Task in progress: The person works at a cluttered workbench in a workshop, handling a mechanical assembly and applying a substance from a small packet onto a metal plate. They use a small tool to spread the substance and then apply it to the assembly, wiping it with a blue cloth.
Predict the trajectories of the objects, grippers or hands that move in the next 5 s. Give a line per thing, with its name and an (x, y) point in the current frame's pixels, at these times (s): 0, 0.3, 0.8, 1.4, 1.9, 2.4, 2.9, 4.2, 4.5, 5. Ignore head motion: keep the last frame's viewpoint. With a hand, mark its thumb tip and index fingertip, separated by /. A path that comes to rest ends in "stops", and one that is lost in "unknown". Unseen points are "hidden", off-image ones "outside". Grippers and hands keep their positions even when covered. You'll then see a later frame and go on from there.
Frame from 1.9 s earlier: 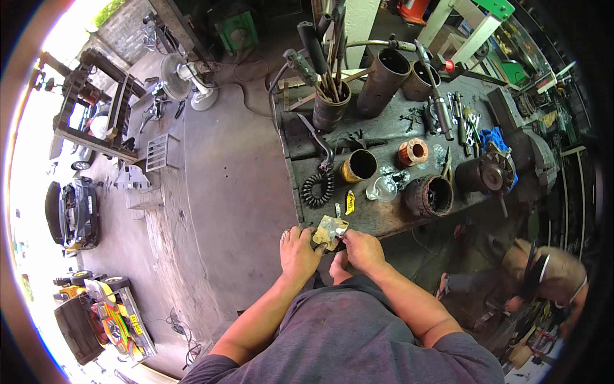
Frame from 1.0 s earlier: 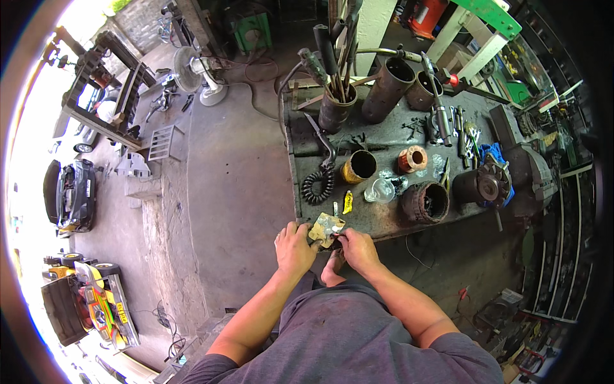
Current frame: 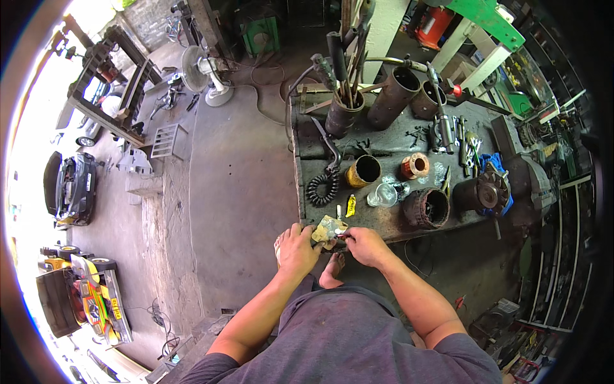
small black, yellow and red adhesive tube: (343, 235) (338, 241) (341, 242) (340, 243) (334, 238) (340, 247) (344, 241) (347, 250) stops
left hand: (319, 245)/(312, 228) (333, 258)/(326, 248) (337, 250)/(333, 244) (341, 251)/(339, 242) (336, 244)/(333, 234) (339, 244)/(337, 239) (340, 253)/(337, 245) (338, 258)/(338, 250) (339, 261)/(340, 255) (339, 261)/(343, 254)
right hand: (348, 239)/(348, 239) (343, 241)/(339, 243) (345, 249)/(345, 247) (344, 252)/(345, 249) (340, 245)/(326, 242) (342, 258)/(336, 255) (345, 252)/(341, 252) (347, 259)/(350, 258) (345, 263)/(345, 265) (350, 264)/(348, 262)

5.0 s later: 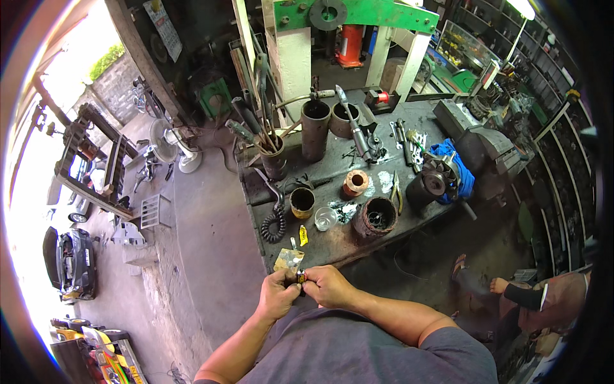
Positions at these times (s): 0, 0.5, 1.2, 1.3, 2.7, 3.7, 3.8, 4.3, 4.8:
small black, yellow and red adhesive tube: (300, 276) (300, 271) (297, 272) (297, 272) (303, 273) (305, 271) (304, 270) (306, 270) (309, 263)
left hand: (298, 285)/(301, 278) (298, 279)/(300, 272) (297, 277)/(296, 270) (297, 277)/(297, 270) (284, 277)/(273, 274) stops
right hand: (303, 284)/(302, 283) (301, 279)/(304, 280) (300, 276)/(302, 275) (300, 276)/(302, 274) (304, 273)/(307, 276) (306, 272)/(311, 275) (305, 274)/(309, 275) (307, 275)/(311, 274) (309, 263)/(309, 260)

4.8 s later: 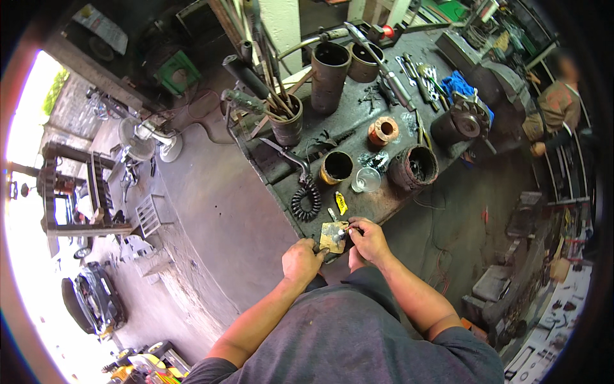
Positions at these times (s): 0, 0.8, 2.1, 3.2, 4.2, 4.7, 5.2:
small stained yellowish square plate: (334, 237) (324, 240) (324, 227) (266, 209) (274, 304) (255, 276) (424, 218)
small black, yellow and red adhesive tube: (348, 228) (356, 220) (363, 231) (366, 222) hidden hidden hidden
metal chipping tool with flat blade and coiled spring handle: (305, 174) (305, 174) (305, 174) (305, 174) (288, 166) (454, 173) (568, 224)
left hand: (326, 251)/(313, 250) (326, 252)/(319, 239) (324, 243)/(319, 223) (269, 224)/(263, 220) (284, 315)/(275, 321) (261, 296)/(251, 300) (426, 240)/(411, 234)
right hand: (349, 229)/(347, 225) (356, 226)/(350, 224) (366, 236)/(373, 235) (365, 229)/(359, 219) (271, 154)/(268, 146) (466, 220)/(505, 172) (576, 235)/(582, 218)

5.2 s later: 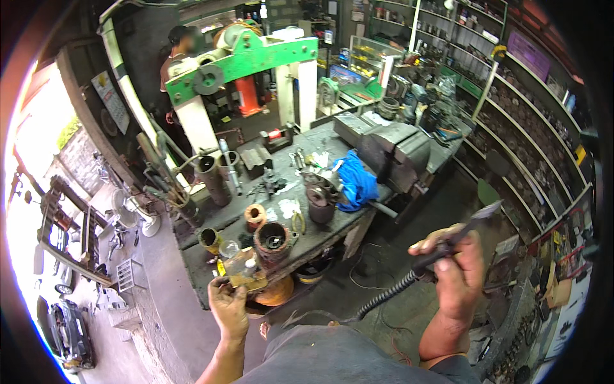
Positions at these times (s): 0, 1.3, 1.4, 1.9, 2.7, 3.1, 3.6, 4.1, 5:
small stained yellowish square plate: (246, 270) (389, 172) (391, 171) (394, 165) stops
metal chipping tool with flat blade and coiled spring handle: (439, 252) (428, 161) (426, 161) (418, 159) (410, 158) (412, 159) (410, 158) stops
left hand: (241, 285)/(225, 276) (385, 183)/(377, 174) (388, 178)/(381, 170) (392, 168)/(387, 163) (393, 162)/(383, 155) stops
right hand: (441, 259)/(443, 231) (436, 158)/(430, 152) (433, 157)/(427, 151) (428, 153)/(425, 150) (422, 153)/(424, 152) (424, 155)/(425, 154) (422, 153)/(423, 152) stops

